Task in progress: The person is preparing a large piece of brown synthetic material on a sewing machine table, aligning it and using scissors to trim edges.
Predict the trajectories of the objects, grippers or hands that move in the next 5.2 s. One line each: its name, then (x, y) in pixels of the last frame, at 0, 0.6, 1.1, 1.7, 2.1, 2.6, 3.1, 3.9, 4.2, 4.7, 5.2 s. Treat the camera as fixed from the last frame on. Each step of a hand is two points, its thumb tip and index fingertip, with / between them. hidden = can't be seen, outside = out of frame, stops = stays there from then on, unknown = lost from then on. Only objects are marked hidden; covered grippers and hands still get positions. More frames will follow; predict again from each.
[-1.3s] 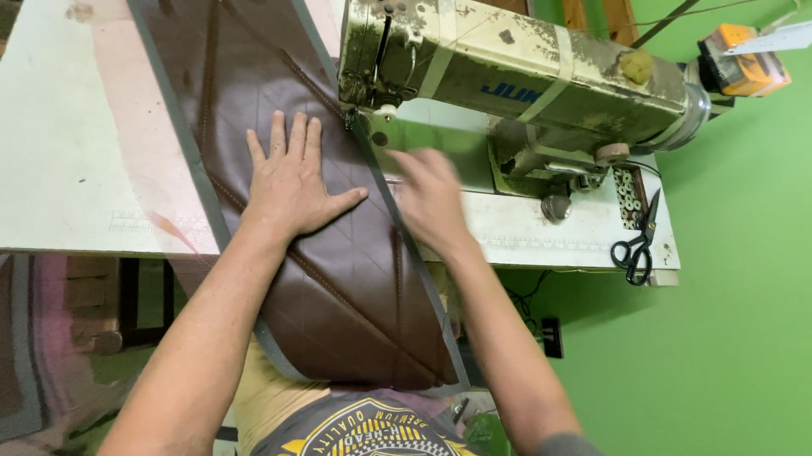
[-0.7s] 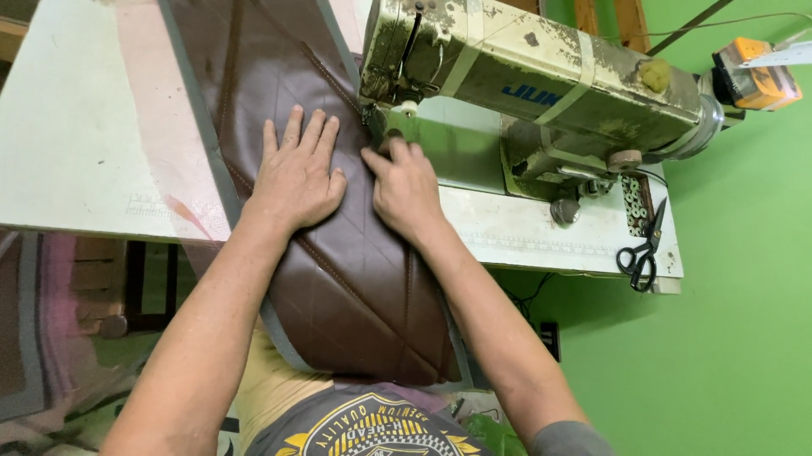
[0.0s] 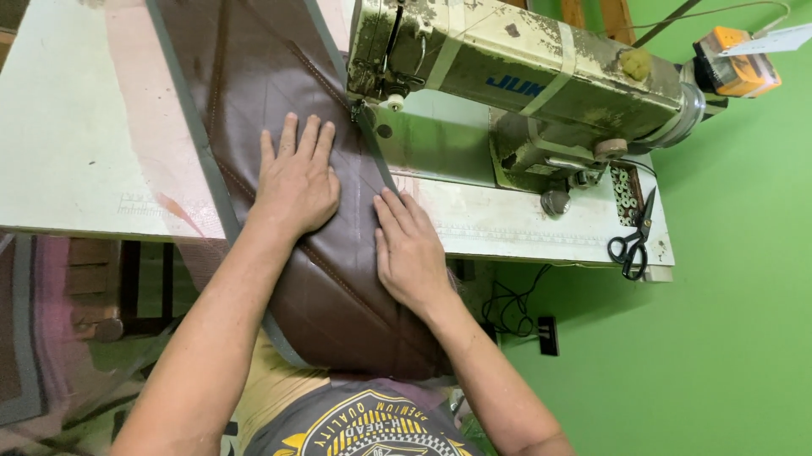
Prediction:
brown synthetic leather panel with gray foam backing: (317, 187) (320, 182) (321, 160) (329, 158) (333, 151) (343, 142) (341, 134) (340, 135) (342, 130) (340, 134) (345, 138)
left hand: (330, 175)/(328, 126) (330, 169)/(331, 123) (338, 170)/(329, 125) (339, 177)/(318, 129) (337, 170)/(317, 123) (335, 161)/(327, 120) (328, 174)/(354, 162) (326, 272)/(349, 235) (344, 290)/(347, 239) (333, 276)/(339, 249) (323, 266)/(334, 250)
right hand: (380, 230)/(372, 200) (372, 230)/(374, 199) (373, 208)/(374, 176) (376, 194)/(381, 162) (376, 190)/(386, 156) (377, 187)/(390, 153) (377, 184)/(389, 152) (537, 206)/(564, 198) (544, 198)/(565, 186) (368, 149)/(356, 132) (368, 241)/(346, 222)

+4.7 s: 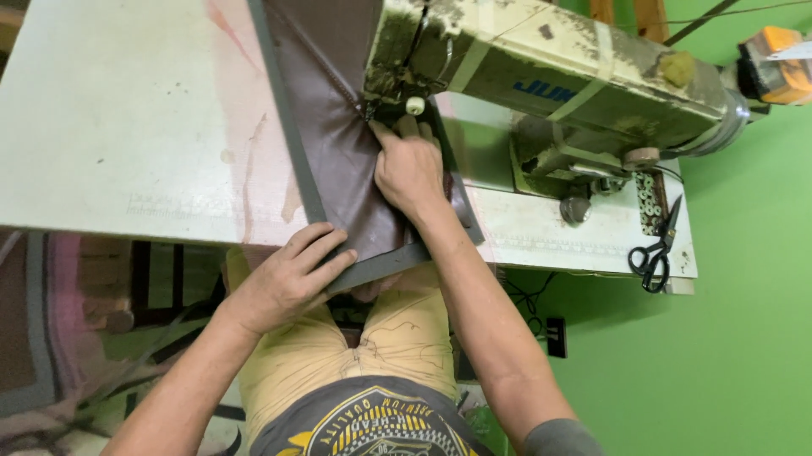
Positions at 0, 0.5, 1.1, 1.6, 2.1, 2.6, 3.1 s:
brown synthetic leather panel with gray foam backing: (355, 133) (361, 139) (360, 134) (362, 127) (363, 113) (366, 98) (363, 81)
left hand: (345, 282)/(351, 254) (335, 271)/(347, 255) (335, 274)/(346, 257) (334, 274)/(348, 245) (356, 262)/(350, 223) (360, 234)/(350, 192) (362, 210)/(354, 166)
right hand: (384, 149)/(371, 130) (382, 246)/(359, 226) (401, 243)/(399, 214) (400, 228)/(402, 200) (400, 207)/(402, 179) (405, 178)/(406, 152) (404, 155)/(406, 129)

